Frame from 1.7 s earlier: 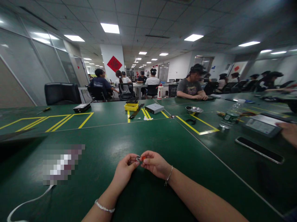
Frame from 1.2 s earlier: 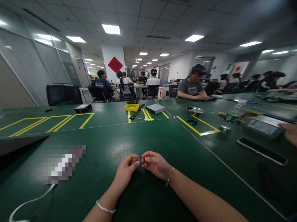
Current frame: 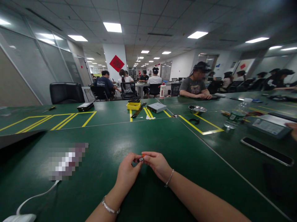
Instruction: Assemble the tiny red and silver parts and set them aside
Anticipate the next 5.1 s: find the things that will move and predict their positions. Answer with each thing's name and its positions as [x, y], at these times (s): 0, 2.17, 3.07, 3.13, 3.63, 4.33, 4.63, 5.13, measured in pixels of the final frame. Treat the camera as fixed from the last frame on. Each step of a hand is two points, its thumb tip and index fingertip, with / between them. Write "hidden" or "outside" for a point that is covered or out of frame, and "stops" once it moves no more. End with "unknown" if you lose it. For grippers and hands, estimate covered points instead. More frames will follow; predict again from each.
tiny red part: [143, 157] hidden hidden hidden hidden [216, 147] [216, 147] hidden
tiny silver metal part: [141, 160] [202, 134] [208, 139] [209, 140] [212, 143] hidden hidden hidden
left hand: [141, 162]/[141, 161] [140, 162]/[140, 155] [142, 167]/[144, 159] [142, 167]/[145, 159] [141, 167]/[145, 160] [142, 161]/[143, 160] [141, 161]/[143, 162] [137, 155]/[138, 154]
right hand: [145, 158]/[142, 154] [199, 134]/[201, 129] [209, 139]/[205, 134] [213, 142]/[210, 136] [213, 142]/[212, 140] [152, 156]/[150, 155] [150, 160]/[147, 150] [207, 143]/[208, 142]

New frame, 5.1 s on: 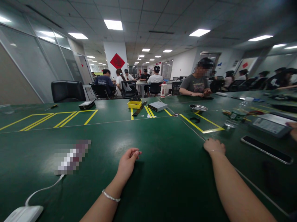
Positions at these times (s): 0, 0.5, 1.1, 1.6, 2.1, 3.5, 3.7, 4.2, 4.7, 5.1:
left hand: [139, 151]/[139, 151] [137, 150]/[138, 151] [142, 156]/[141, 153] [142, 156]/[143, 153] [140, 154]/[143, 156] [142, 155]/[143, 157] [141, 155]/[144, 158] [144, 160]/[143, 158] [144, 161]/[144, 158] [142, 159]/[142, 157]
right hand: [207, 141]/[209, 140] [203, 139]/[201, 137] [150, 149]/[149, 152] [150, 154]/[148, 151] [151, 153]/[149, 150] [151, 154]/[150, 152] [152, 154]/[150, 152] [151, 153]/[149, 152] [151, 156]/[149, 153] [148, 153]/[146, 151]

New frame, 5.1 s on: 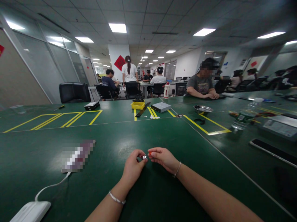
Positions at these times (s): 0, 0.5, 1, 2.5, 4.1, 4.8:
right hand: [152, 155]/[149, 152] [148, 157]/[148, 154] [149, 155]/[145, 154] [223, 139]/[224, 139] [215, 145]/[212, 144] [219, 141]/[217, 138]

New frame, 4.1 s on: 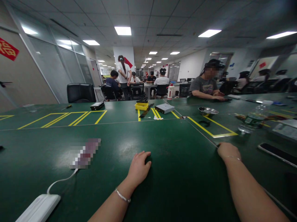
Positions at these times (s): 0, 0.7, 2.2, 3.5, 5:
left hand: [149, 163]/[151, 153] [150, 163]/[153, 156] [146, 152]/[148, 151] [145, 153]/[149, 160] [148, 156]/[149, 155]
right hand: [220, 147]/[217, 147] [225, 144]/[223, 140] [218, 146]/[217, 149] [156, 156]/[154, 153] [156, 158]/[153, 155]

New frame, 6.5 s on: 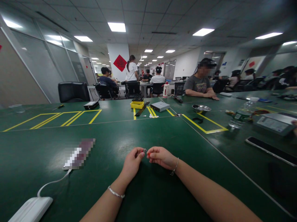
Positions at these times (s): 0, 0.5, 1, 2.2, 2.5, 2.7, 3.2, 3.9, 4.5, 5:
tiny red part: [148, 155] [149, 158] [149, 155] [148, 153] [149, 153] [149, 153] [150, 152] [145, 153] [143, 154] hidden
left hand: [143, 153]/[145, 151] [142, 151]/[143, 148] [143, 153]/[142, 152] [142, 154]/[144, 148] [143, 153]/[143, 150] [140, 151]/[142, 148] [141, 152]/[140, 146] [146, 156]/[146, 156] [144, 156]/[145, 155] [144, 155]/[145, 154]
right hand: [151, 156]/[149, 154] [151, 158]/[150, 153] [151, 156]/[150, 153] [152, 152]/[149, 151] [152, 155]/[149, 151] [151, 154]/[149, 151] [151, 153]/[150, 150] [148, 154]/[144, 152] [146, 156]/[141, 151] [145, 160]/[140, 151]

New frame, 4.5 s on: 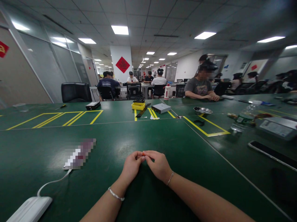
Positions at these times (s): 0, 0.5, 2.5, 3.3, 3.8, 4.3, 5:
tiny red part: [143, 156] hidden hidden [228, 148] hidden hidden hidden
left hand: [144, 158]/[145, 157] [145, 156]/[145, 155] [146, 156]/[148, 155] [147, 157]/[147, 148] [145, 155]/[145, 148] [146, 156]/[146, 150] [146, 156]/[149, 154]
right hand: [147, 158]/[141, 153] [146, 161]/[141, 153] [225, 141]/[230, 139] [151, 170]/[147, 156] [220, 142]/[217, 137] unknown

